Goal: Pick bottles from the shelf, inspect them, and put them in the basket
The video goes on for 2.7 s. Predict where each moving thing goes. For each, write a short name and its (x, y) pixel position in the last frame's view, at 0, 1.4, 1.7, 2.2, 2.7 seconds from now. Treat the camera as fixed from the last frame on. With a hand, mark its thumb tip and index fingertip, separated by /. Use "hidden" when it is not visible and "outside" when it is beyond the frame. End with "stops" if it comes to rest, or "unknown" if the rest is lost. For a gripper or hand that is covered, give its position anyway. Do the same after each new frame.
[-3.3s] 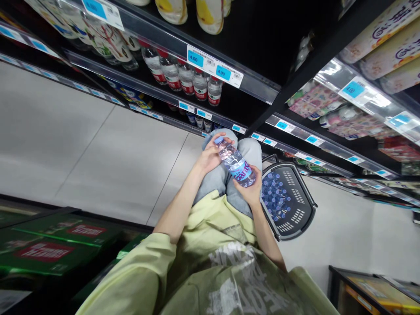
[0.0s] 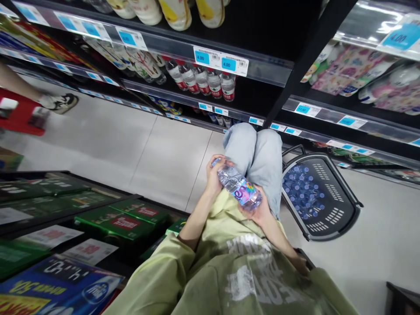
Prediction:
clear water bottle with blue cap: (238, 186) (275, 186) (270, 195) (275, 203) (280, 208)
left hand: (226, 159)/(223, 159) (262, 207)/(262, 175) (254, 206)/(258, 186) (255, 207)/(263, 188) (260, 209)/(267, 191)
right hand: (252, 183)/(240, 196) (274, 192)/(283, 176) (284, 189)/(292, 187) (302, 198)/(306, 207) (315, 210)/(313, 217)

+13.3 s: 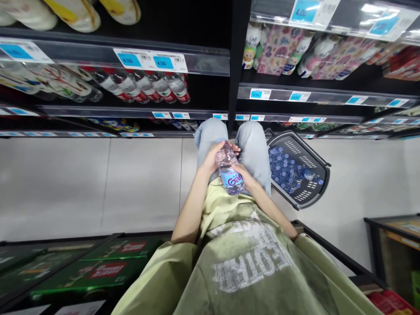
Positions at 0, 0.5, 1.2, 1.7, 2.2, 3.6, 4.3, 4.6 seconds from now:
clear water bottle with blue cap: (229, 169) (230, 169) (228, 173) (222, 161) stops
left hand: (226, 140)/(229, 146) (234, 141)/(232, 148) (232, 145)/(227, 144) (195, 140)/(198, 142) (193, 138)/(200, 137) (192, 135)/(198, 139) (205, 132)/(206, 139) (195, 133)/(206, 133)
right hand: (228, 165)/(222, 168) (229, 163)/(227, 157) (229, 162)/(223, 159) (242, 157)/(231, 153) (233, 162)/(226, 164) (234, 161)/(227, 163) (221, 179)/(228, 158) (225, 177)/(229, 159)

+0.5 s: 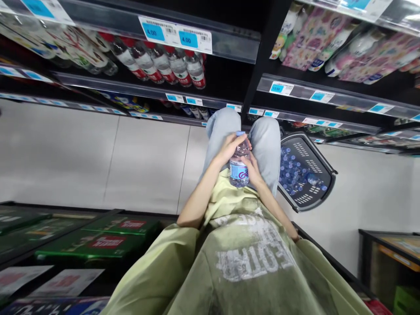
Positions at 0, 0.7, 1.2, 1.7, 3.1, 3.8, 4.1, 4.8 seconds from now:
clear water bottle with blue cap: (240, 162) (238, 166) (233, 153) (229, 154) (231, 155) (232, 154) (231, 154) (227, 158)
left hand: (249, 133)/(245, 141) (247, 137)/(241, 136) (210, 127)/(212, 130) (208, 124)/(214, 125) (207, 121)/(211, 126) (221, 120)/(221, 127) (210, 120)/(221, 122) (202, 121)/(213, 128)
right hand: (240, 155)/(238, 149) (240, 155)/(233, 150) (255, 151)/(242, 146) (244, 155)/(236, 156) (245, 154)/(237, 155) (230, 170)/(239, 150) (235, 169)/(240, 151) (231, 170)/(232, 159)

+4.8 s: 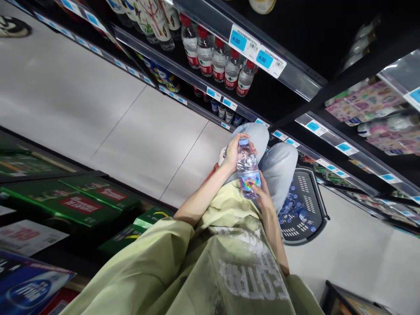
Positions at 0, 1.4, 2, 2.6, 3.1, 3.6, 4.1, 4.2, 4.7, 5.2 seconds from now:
clear water bottle with blue cap: (248, 170) (249, 178) (255, 181) (254, 181) (253, 179) (253, 179) (253, 179) (253, 179) (255, 177) (258, 185)
left hand: (241, 129)/(246, 138) (250, 173)/(257, 165) (267, 181)/(267, 171) (259, 176)/(267, 171) (259, 179)/(263, 170) (262, 175)/(265, 169) (262, 175)/(264, 168) (261, 174)/(263, 168) (264, 183)/(262, 163) (260, 193)/(263, 171)
right hand: (249, 184)/(249, 172) (240, 194)/(249, 175) (244, 196)/(251, 176) (244, 197)/(250, 176) (244, 195)/(249, 175) (244, 195)/(249, 175) (244, 194)/(249, 177) (244, 194)/(249, 177) (248, 193)/(252, 173) (271, 183)/(258, 186)

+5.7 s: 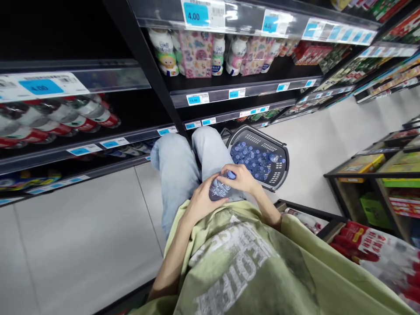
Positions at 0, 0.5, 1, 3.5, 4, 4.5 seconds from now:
clear water bottle with blue cap: (221, 186) (226, 187) (235, 180) hidden hidden hidden
left hand: (225, 197)/(220, 176) (224, 202)/(220, 174) (217, 194)/(219, 181) (220, 183)/(221, 182) (220, 183)/(221, 182) (217, 186)/(221, 184)
right hand: (217, 177)/(221, 178) (226, 166)/(236, 173) (256, 152)/(265, 163) unknown

